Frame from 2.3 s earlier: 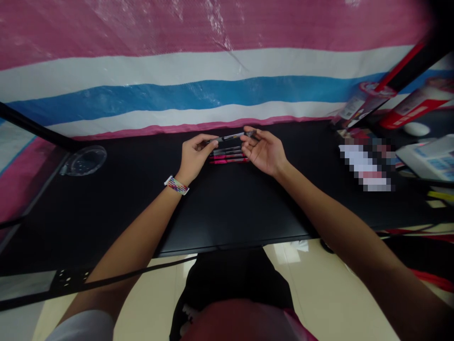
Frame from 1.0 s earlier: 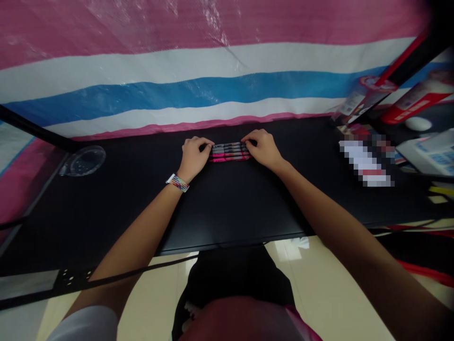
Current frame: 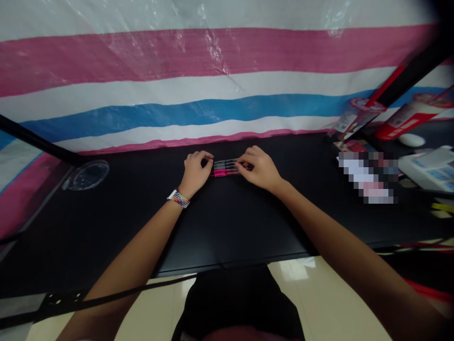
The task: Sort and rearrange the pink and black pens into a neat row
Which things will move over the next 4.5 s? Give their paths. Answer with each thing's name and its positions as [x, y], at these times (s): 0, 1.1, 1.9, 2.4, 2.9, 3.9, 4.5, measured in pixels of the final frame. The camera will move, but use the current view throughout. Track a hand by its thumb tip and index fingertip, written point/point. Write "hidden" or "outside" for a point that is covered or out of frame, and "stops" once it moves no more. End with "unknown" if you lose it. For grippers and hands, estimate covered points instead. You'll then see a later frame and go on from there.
pink pen: [226, 174] [231, 167] [231, 156] [229, 154] [228, 154] [231, 151] [227, 154]
left hand: [209, 161]/[213, 160] [226, 166]/[227, 166] [218, 158]/[222, 157] [216, 154]/[216, 156] [217, 155]/[213, 157] [213, 153]/[213, 152] [220, 156]/[212, 143]
right hand: [238, 164]/[237, 167] [234, 166]/[231, 164] [241, 155]/[240, 151] [241, 155]/[240, 150] [242, 154]/[241, 150] [248, 153]/[248, 148] [243, 155]/[242, 151]

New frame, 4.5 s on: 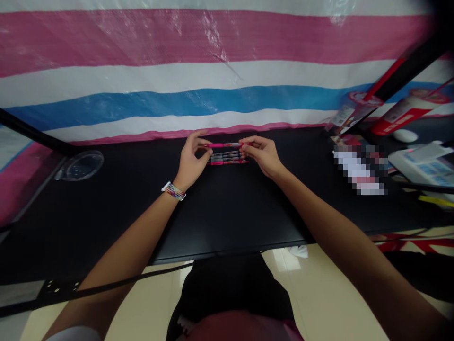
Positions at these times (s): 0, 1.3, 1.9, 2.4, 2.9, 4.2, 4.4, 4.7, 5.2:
pink pen: [224, 145] [223, 143] [226, 142] [229, 143] [225, 145] [228, 151] [224, 154] stops
left hand: [217, 148]/[209, 135] [215, 146]/[214, 143] [219, 147]/[216, 143] [217, 147]/[216, 143] [217, 148]/[217, 144] [209, 151]/[215, 148] [208, 150]/[213, 143] [211, 142]/[210, 131] [215, 146]/[216, 135]
right hand: [241, 147]/[240, 143] [252, 137]/[233, 138] [252, 138]/[238, 137] [252, 137]/[238, 139] [251, 139]/[240, 136] [241, 153]/[232, 152] [243, 148]/[236, 145] [245, 143]/[239, 135] [242, 149]/[234, 137]

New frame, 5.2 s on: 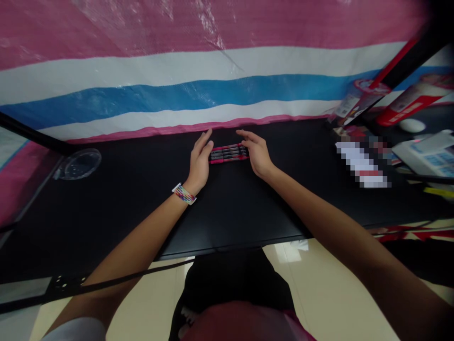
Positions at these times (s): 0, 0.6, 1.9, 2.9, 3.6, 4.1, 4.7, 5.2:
pink pen: [228, 159] [228, 159] [224, 145] [225, 140] [227, 134] [223, 141] stops
left hand: [214, 140]/[214, 129] [200, 136]/[203, 132] [212, 139]/[211, 156] [214, 141]/[209, 137] [205, 138]/[205, 135] [206, 136]/[206, 150] [208, 137]/[206, 130] [214, 145]/[212, 147]
right hand: [242, 144]/[233, 131] [228, 164]/[225, 166] [234, 144]/[235, 141] [243, 139]/[242, 135] [251, 134]/[251, 129] [239, 143]/[238, 137] stops

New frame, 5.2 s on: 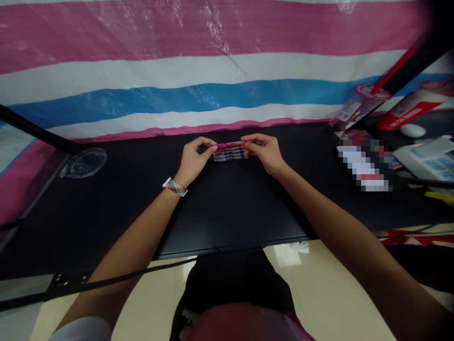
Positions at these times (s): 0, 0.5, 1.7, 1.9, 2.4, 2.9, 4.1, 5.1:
right hand: [243, 145]/[241, 140] [243, 145]/[242, 140] [257, 134]/[243, 132] [255, 134]/[244, 134] [256, 132]/[243, 134] [249, 133]/[242, 131] [245, 146]/[236, 143] [243, 145]/[235, 136]

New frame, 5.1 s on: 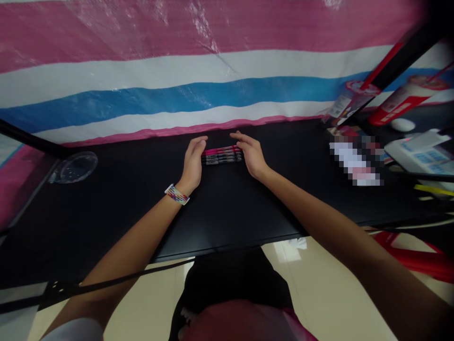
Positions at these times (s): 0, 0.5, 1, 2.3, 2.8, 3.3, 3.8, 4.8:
black pen: [223, 162] [223, 162] [212, 166] [217, 156] [218, 146] [216, 145] [214, 144] [213, 141]
left hand: [204, 141]/[208, 140] [197, 138]/[194, 140] [201, 142]/[200, 143] [219, 153]/[218, 154] [212, 146]/[210, 144] [208, 143]/[211, 146] [202, 136]/[203, 151] [197, 133]/[196, 153]
right hand: [236, 145]/[228, 135] [228, 157]/[223, 158] [224, 167]/[215, 167] [229, 154]/[223, 151] [235, 143]/[233, 143] [232, 145]/[233, 142] [235, 141]/[235, 138] [237, 139]/[238, 135]

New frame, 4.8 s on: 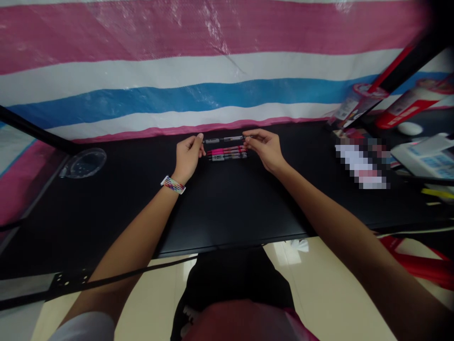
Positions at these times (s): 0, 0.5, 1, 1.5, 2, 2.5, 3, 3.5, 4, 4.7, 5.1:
black pen: [223, 139] [233, 135] [225, 140] [225, 141] [227, 143] [228, 140] [227, 139] [226, 140] [227, 139] [226, 141] [226, 146]
left hand: [204, 132]/[202, 152] [203, 137]/[202, 138] [209, 136]/[205, 153] [217, 143]/[210, 131] [208, 139]/[212, 153] [214, 143]/[214, 143] [215, 142]/[214, 141] [216, 142]/[214, 142] [216, 142]/[215, 141] [209, 144]/[212, 143] [207, 149]/[211, 147]
right hand: [243, 138]/[244, 135] [252, 133]/[253, 131] [244, 140]/[243, 137] [243, 139]/[242, 137] [242, 140]/[242, 137] [249, 135]/[242, 133] [249, 133]/[241, 131] [249, 135]/[245, 130] [249, 130]/[243, 132] [246, 141]/[238, 139] [245, 145]/[235, 146]

